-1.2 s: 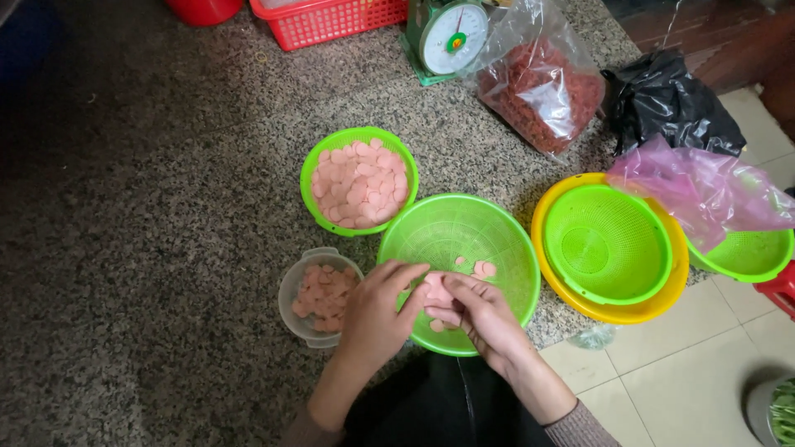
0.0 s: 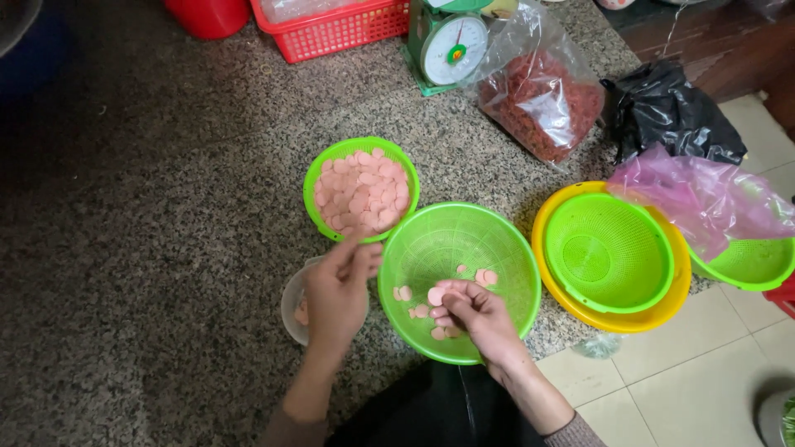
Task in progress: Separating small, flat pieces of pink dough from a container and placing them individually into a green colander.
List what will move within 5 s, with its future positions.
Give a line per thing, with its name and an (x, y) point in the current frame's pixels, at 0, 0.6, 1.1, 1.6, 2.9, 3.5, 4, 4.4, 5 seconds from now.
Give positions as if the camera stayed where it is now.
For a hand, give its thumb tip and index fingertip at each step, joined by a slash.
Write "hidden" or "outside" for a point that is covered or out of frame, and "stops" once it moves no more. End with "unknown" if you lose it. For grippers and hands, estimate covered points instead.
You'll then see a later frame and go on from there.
handful of pink dough discs: (442, 297) (441, 301) (433, 298) (435, 302) (443, 301) (434, 305) (435, 307) (432, 305) (457, 284)
pink dough disc: hidden (417, 296) (366, 233) hidden hidden hidden hidden hidden hidden
pink dough disc: hidden hidden hidden hidden hidden hidden (424, 299) (423, 302) (416, 275)
left hand: (367, 253)/(363, 229) (412, 301)/(412, 302) (372, 250)/(376, 232) (424, 303)/(433, 290) (400, 274)/(407, 260) (424, 301)/(424, 293) (416, 306)/(421, 303) (422, 305)/(420, 301) (412, 279)/(414, 278)
right hand: (445, 299)/(434, 289) (440, 300)/(433, 286) (440, 301)/(430, 285) (444, 293)/(430, 292) (456, 277)/(435, 296) (440, 286)/(429, 296) (434, 294)/(428, 293) (426, 304)/(420, 291) (459, 283)/(455, 279)

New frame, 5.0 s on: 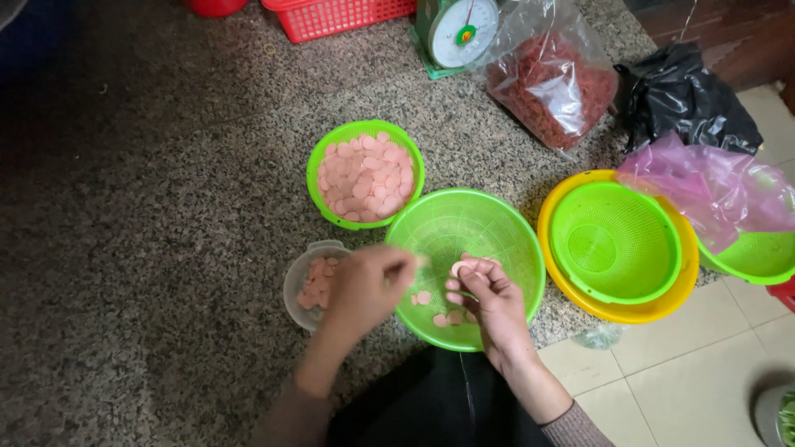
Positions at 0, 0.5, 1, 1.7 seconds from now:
handful of pink dough discs: (461, 271) (434, 283) (460, 281) (442, 279)
left hand: (416, 265)/(418, 264) (424, 282)/(425, 274) (409, 279)/(408, 276) (431, 279)/(430, 266)
right hand: (463, 271)/(459, 266) (440, 281)/(423, 277) (459, 282)/(450, 258) (449, 276)/(437, 271)

